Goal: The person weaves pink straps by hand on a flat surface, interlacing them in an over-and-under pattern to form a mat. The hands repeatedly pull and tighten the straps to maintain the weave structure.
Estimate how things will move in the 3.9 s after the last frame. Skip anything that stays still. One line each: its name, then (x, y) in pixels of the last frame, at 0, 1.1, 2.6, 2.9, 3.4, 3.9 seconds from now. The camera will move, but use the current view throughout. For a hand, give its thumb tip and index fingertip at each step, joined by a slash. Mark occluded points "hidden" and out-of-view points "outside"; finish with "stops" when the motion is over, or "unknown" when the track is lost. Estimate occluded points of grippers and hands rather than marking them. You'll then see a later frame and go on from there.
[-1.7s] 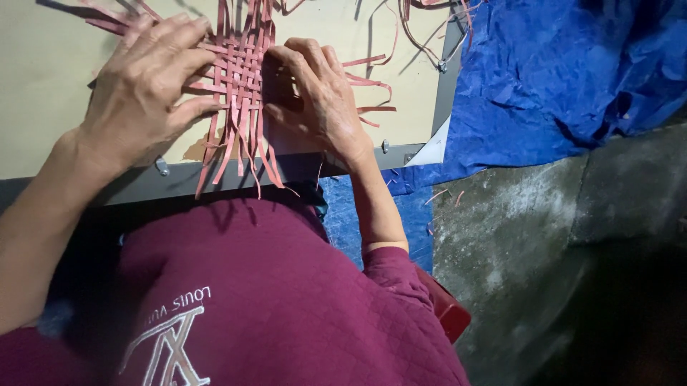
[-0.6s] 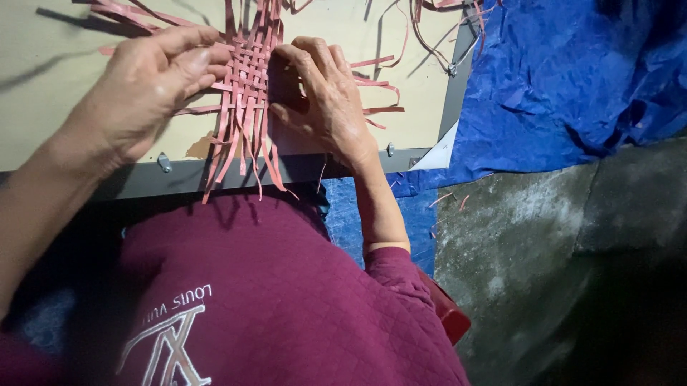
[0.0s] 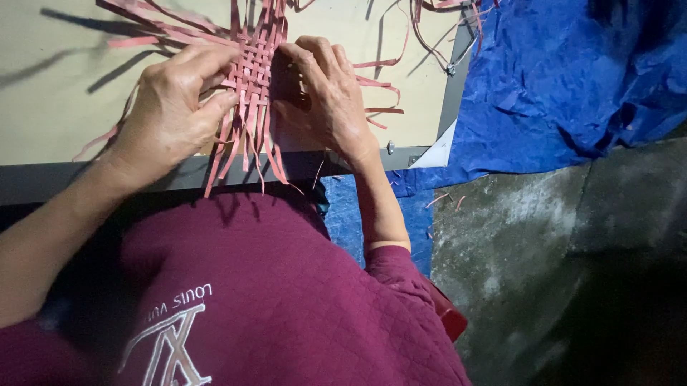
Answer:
woven pink strap mat: (251, 66) (258, 65) (224, 44) (230, 44) (234, 53) (236, 58)
left hand: (233, 92)/(241, 49) (204, 94)/(241, 86) (205, 95)/(223, 71) (195, 110)/(222, 66) (181, 100)/(228, 70) (223, 105)/(236, 64)
right hand: (282, 100)/(285, 44) (262, 105)/(287, 47) (239, 90)/(261, 30) (250, 90)/(264, 29) (247, 95)/(267, 36) (249, 98)/(264, 37)

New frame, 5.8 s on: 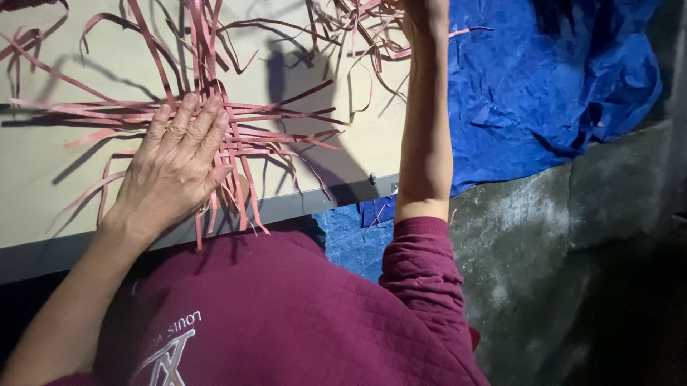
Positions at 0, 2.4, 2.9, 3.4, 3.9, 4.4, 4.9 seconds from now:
woven pink strap mat: (209, 123) (192, 138) stops
long pink strap: hidden (196, 133) (171, 154) (178, 142) (196, 143) (202, 141) (212, 151)
left hand: (232, 168)/(226, 111) outside/(26, 148) outside/(15, 148) outside outside/(43, 129) outside/(35, 126) outside/(27, 128)
right hand: (387, 6)/(398, 6) (285, 146)/(292, 151) (350, 175)/(351, 180) (377, 161)/(373, 170) (373, 174)/(372, 182) (376, 152)/(375, 155) (375, 152)/(374, 158)

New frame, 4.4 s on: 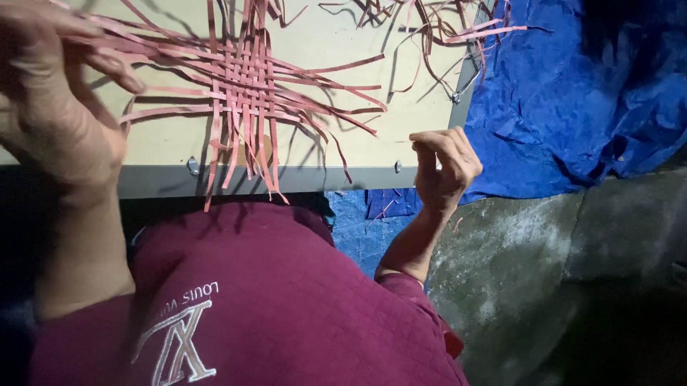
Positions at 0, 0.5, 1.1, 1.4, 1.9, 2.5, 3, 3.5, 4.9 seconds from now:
long pink strap: (247, 86) (258, 97) (227, 81) (254, 84) (290, 88) (325, 92) (394, 112) (324, 47) (314, 50)
left hand: (25, 21)/(80, 34) (8, 8)/(77, 31) outside/(43, 34) (77, 12)/(153, 85) (76, 48)/(204, 128) (263, 63)/(250, 18) (247, 98)/(231, 33) (249, 107)/(233, 35) (214, 107)/(230, 61)
right hand: (416, 134)/(414, 138) (415, 134)/(413, 140) (356, 174)/(350, 154) (376, 196)/(385, 171) (308, 126)/(288, 105) (298, 143)/(266, 127) (337, 137)/(343, 111) (303, 109)/(303, 52) (272, 103)/(296, 59)

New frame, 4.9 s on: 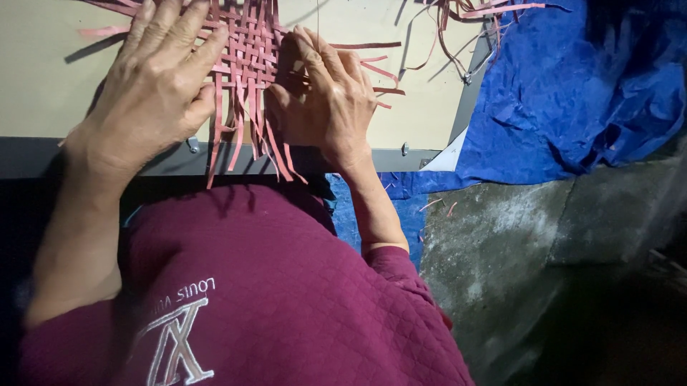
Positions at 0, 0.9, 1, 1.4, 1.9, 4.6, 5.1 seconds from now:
left hand: (207, 82)/(225, 30) (198, 78)/(214, 39) (204, 79)/(217, 36) (213, 72)/(224, 16) (191, 67)/(221, 17) outside/(198, 4) unknown
right hand: (271, 79)/(299, 31) (268, 81)/(294, 34) (265, 84)/(295, 35) (268, 81)/(297, 33) (269, 82)/(297, 30) (293, 11)/outside outside/(294, 5)

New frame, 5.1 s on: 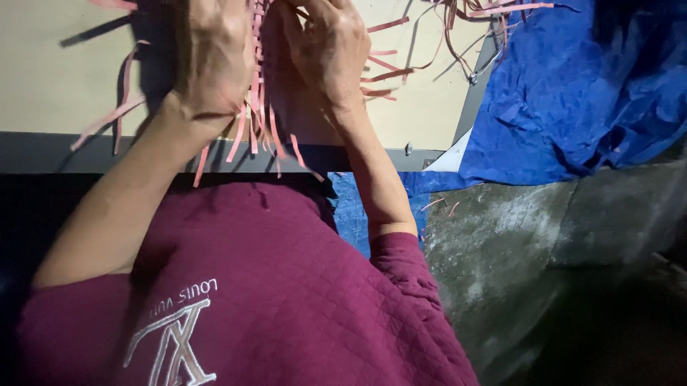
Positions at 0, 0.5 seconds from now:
right hand: (282, 2)/(297, 7) (301, 12)/(305, 30)

